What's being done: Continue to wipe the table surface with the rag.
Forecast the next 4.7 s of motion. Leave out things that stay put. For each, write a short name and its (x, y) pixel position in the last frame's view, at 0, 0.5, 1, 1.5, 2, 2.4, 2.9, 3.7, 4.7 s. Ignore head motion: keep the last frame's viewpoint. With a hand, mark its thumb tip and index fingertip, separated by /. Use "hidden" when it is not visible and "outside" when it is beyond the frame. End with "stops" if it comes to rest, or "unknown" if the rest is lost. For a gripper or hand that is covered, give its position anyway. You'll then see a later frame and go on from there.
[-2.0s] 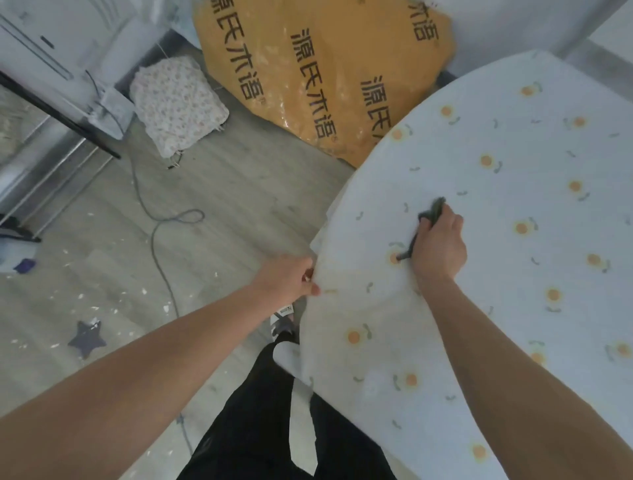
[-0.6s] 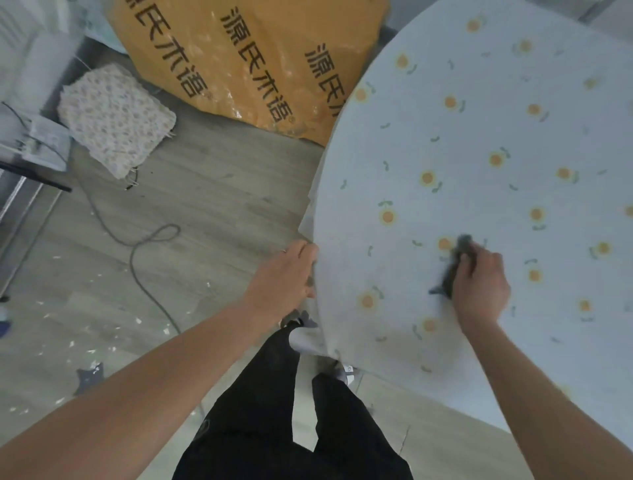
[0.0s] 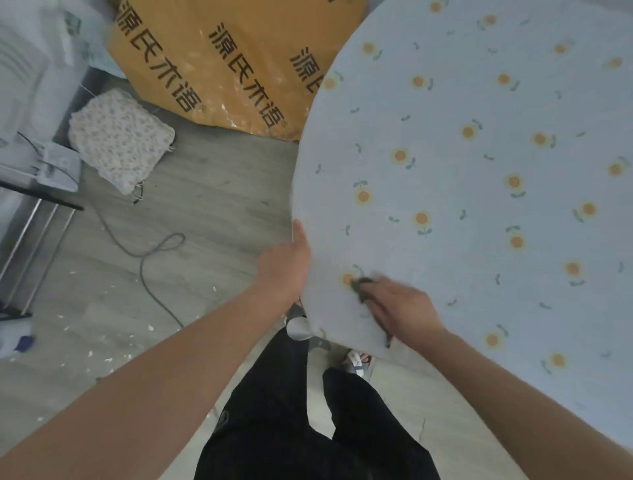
dark grey rag: (367, 293) (355, 325) (430, 273) (499, 259) (372, 337) (464, 299) (385, 329) (366, 186) (301, 278)
left hand: (294, 256)/(293, 216) (294, 277)/(298, 233) (317, 330)/(294, 264) (305, 290)/(290, 290) (301, 284)/(301, 312) (311, 285)/(305, 287) (305, 275)/(296, 297) (314, 304)/(301, 262) (286, 266)/(287, 257)
right hand: (367, 302)/(361, 287) (346, 339)/(354, 328) (426, 273)/(438, 272) (510, 247)/(520, 243) (368, 338)/(378, 344) (457, 296)/(467, 291) (387, 345)/(391, 326) (360, 182)/(380, 178) (301, 286)/(304, 284)

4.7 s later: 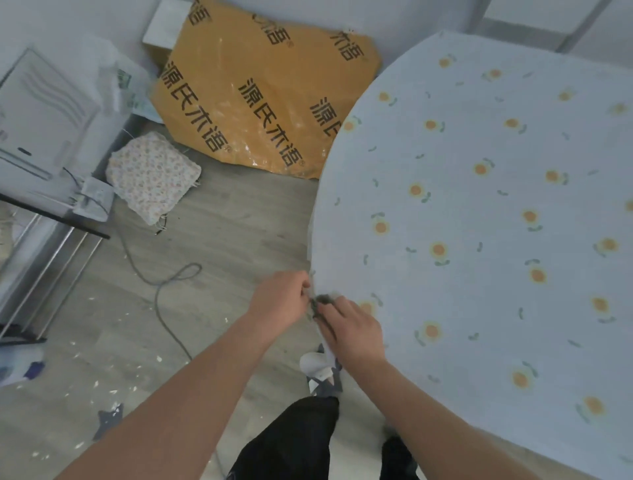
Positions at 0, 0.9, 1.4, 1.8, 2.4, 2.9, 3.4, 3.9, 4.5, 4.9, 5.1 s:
dark grey rag: (320, 305) outside (501, 386) outside (609, 318) (387, 324) (405, 185) (448, 163) (412, 183) (314, 247) (318, 383)
left hand: (305, 292)/(306, 284) (415, 376)/(425, 330) (453, 357)/(462, 296) (449, 340)/(467, 279) (458, 347)/(471, 276) (346, 321)/(325, 258) (345, 316)/(327, 256) (344, 310)/(328, 251) (349, 309)/(314, 254) (315, 319)/(288, 290) (286, 342)/(269, 334)
right hand: (321, 313)/(323, 311) outside (503, 390)/(502, 381) outside (613, 318)/(616, 312) (397, 344)/(389, 317) (410, 184)/(411, 170) (453, 159)/(463, 157) (417, 180)/(424, 176) (320, 249)/(313, 234) (330, 394)/(321, 379)

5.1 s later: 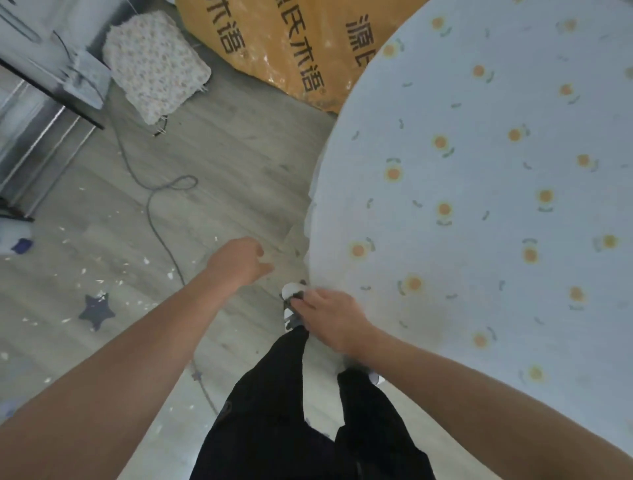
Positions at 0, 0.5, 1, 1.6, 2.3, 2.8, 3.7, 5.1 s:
dark grey rag: (297, 307) (544, 282) (433, 344) (344, 349) (558, 401) outside outside outside
left hand: (274, 266)/(258, 256) (278, 276)/(272, 279) (319, 302)/(316, 312) (347, 300)/(339, 295) (562, 399)/(595, 396) outside outside outside
right hand: (306, 318)/(300, 305) (560, 284)/(568, 276) (441, 365)/(441, 332) (356, 349)/(349, 339) (619, 422)/(604, 398) outside outside outside

